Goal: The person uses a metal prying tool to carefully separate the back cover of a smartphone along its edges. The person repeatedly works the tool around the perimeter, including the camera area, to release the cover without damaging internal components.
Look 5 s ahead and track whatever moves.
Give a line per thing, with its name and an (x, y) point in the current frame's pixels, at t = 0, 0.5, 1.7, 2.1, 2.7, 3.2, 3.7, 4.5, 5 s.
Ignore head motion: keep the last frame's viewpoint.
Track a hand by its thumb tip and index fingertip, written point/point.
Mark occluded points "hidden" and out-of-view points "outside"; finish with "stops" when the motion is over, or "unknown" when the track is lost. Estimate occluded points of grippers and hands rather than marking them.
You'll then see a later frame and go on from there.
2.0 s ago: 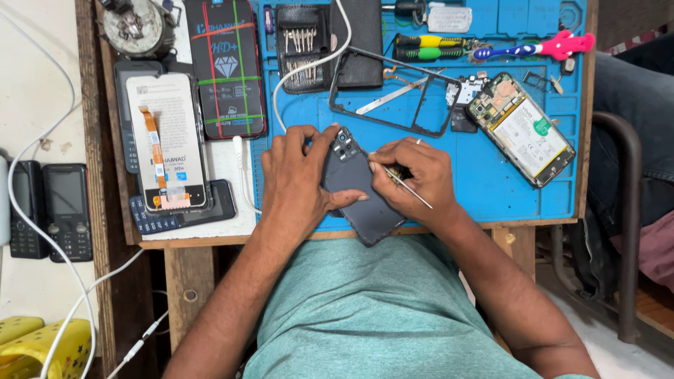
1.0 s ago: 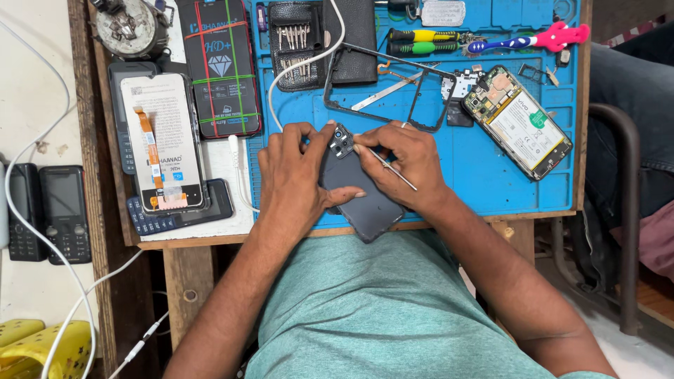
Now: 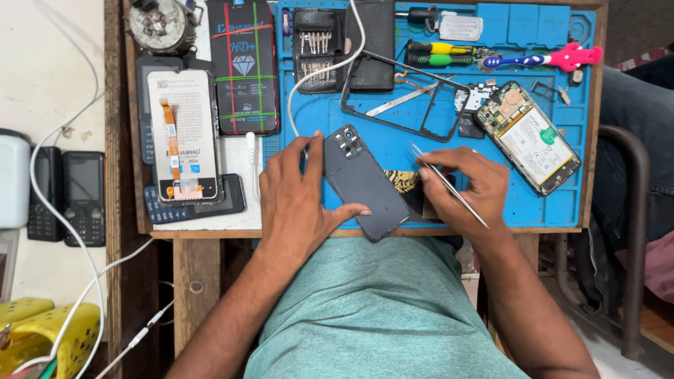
dark gray phone back cover: (363, 183) (352, 186) (349, 187) (349, 192) stops
metal tweezers prying tool: (450, 186) (463, 208) (443, 226) (436, 232) (432, 223) (428, 234) (433, 225) (423, 198) (441, 218)
left hand: (366, 213)/(316, 133) (328, 175)/(310, 145) (389, 192)/(394, 152) (384, 207)/(387, 150) (386, 209)/(392, 149) (385, 208)/(388, 153) (385, 208)/(389, 151) stops
right hand: (424, 170)/(425, 157) (437, 191)/(440, 183) (424, 214)/(429, 203) (415, 214)/(421, 206) (414, 206)/(420, 198) (410, 214)/(415, 208) (414, 206)/(421, 200) (408, 190)/(409, 179) (423, 205)/(430, 200)

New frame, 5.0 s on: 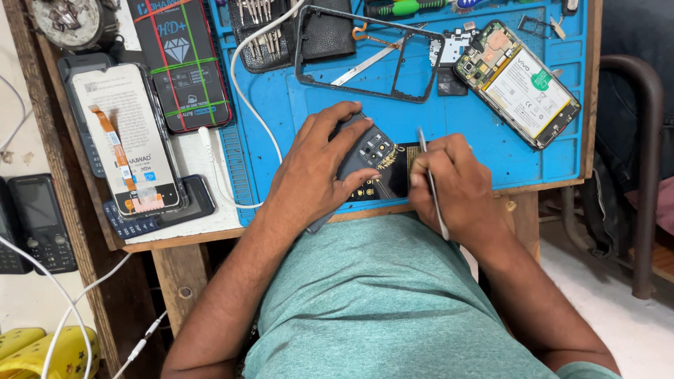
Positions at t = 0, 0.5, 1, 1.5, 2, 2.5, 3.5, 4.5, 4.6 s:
dark gray phone back cover: (337, 172) (336, 167) (348, 151) (345, 151) stops
metal tweezers prying tool: (433, 184) (432, 199) (422, 203) (424, 197) (428, 190) (426, 192) (427, 191) (428, 185) (428, 185)
left hand: (377, 179)/(366, 120) (356, 194)/(352, 153) (366, 183)/(361, 137) (365, 189)/(359, 139) (364, 198)/(358, 142) (361, 196)/(356, 140) (360, 191)/(354, 142) (362, 188)/(355, 137) (361, 186)/(368, 143)
right hand: (413, 173)/(419, 167) (410, 192)/(415, 180) (403, 190)/(409, 187) (407, 180)/(411, 179) (411, 176)/(417, 174) (411, 176)/(417, 174) (411, 177)/(417, 175) (411, 171)/(420, 169) (411, 170)/(418, 167)

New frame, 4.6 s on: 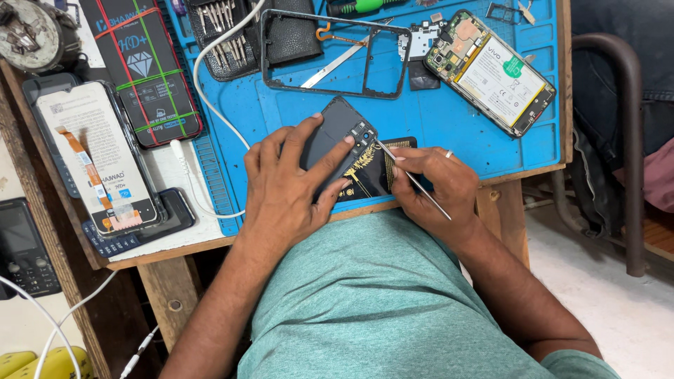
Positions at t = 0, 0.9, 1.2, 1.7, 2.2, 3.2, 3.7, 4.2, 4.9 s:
dark gray phone back cover: (323, 153) (332, 134) (335, 137) (339, 136) (335, 139) stops
metal tweezers prying tool: (413, 180) (426, 188) (404, 200) (402, 203) (403, 196) (395, 201) (392, 205) (389, 211) (396, 203)
left hand: (346, 186)/(349, 142) (357, 157)/(348, 103) (333, 199)/(318, 158) (339, 199)/(324, 156) (335, 200)/(322, 156) stops
right hand: (395, 166)/(401, 163) (408, 178)/(413, 167) (384, 188)/(387, 181) (385, 190)/(389, 187) (379, 182)/(387, 183) (379, 184)/(383, 182) (377, 186)/(385, 184) (372, 194)/(379, 194) (379, 185)/(382, 180)

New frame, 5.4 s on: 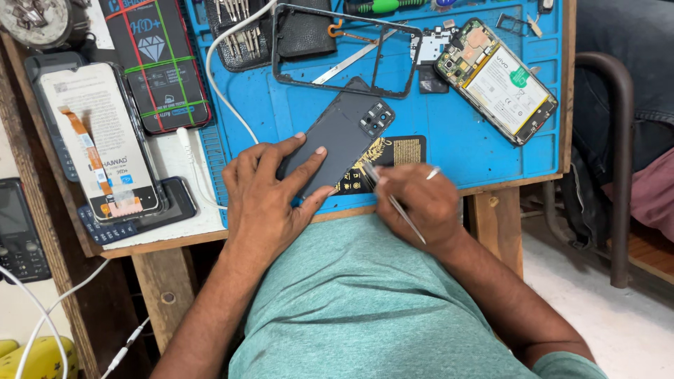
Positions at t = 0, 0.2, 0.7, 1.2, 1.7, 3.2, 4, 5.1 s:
metal tweezers prying tool: (394, 202) (390, 207) (396, 199) (395, 202) (388, 215) (389, 209) (383, 219) (399, 196)
right hand: (378, 187)/(384, 183) (377, 188)/(382, 188) (379, 188)/(384, 184) (378, 185)/(385, 185) (373, 197)/(378, 194) (375, 191)/(379, 190) (366, 204)/(373, 202) (383, 178)/(390, 177)

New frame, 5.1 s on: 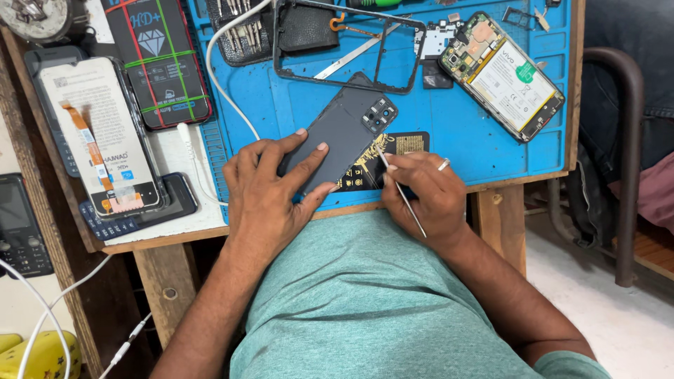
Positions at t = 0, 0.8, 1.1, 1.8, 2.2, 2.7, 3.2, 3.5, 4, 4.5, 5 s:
dark gray phone back cover: (338, 134) (353, 135) (354, 134) (364, 132) (364, 132) (363, 130) stops
metal tweezers prying tool: (401, 193) (417, 203) (402, 213) (388, 212) (389, 213) (393, 211) (381, 210) (391, 213) (386, 213) (392, 214) (406, 211)
left hand: (333, 193)/(323, 151) (311, 194)/(310, 164) (323, 212)/(315, 176) (328, 207)/(322, 171) stops
right hand: (385, 174)/(392, 174) (393, 195)/(399, 190) (380, 212)/(379, 205) (367, 212)/(367, 207) (368, 213)/(370, 208) (369, 208)/(373, 206) (362, 208)/(361, 202) (368, 206)/(373, 206) (364, 207)/(367, 205) (369, 208)/(370, 206) (379, 196)/(384, 198)

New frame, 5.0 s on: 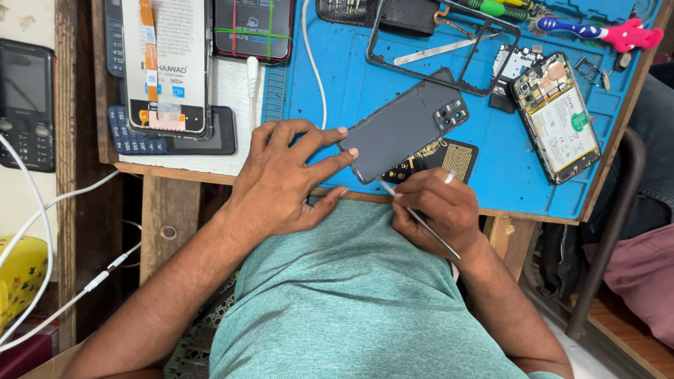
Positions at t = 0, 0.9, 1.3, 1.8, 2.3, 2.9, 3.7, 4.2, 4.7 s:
metal tweezers prying tool: (419, 219) (395, 188) (395, 186) (419, 156) (412, 151) (396, 196) (383, 195) (394, 196) (382, 187)
left hand: (343, 193)/(349, 156) (353, 209)/(366, 167) (350, 212)/(360, 172) (344, 204)/(356, 168) (335, 199)/(349, 164) (333, 180)/(338, 141) (333, 176)/(336, 140) stops
right hand: (396, 197)/(402, 201) (374, 176)/(377, 168) (377, 169)/(383, 168) (410, 138)/(415, 133) (409, 131)/(414, 127) (375, 187)/(378, 183) (363, 184)/(370, 185) (373, 184)/(375, 181) (366, 179)/(372, 174)

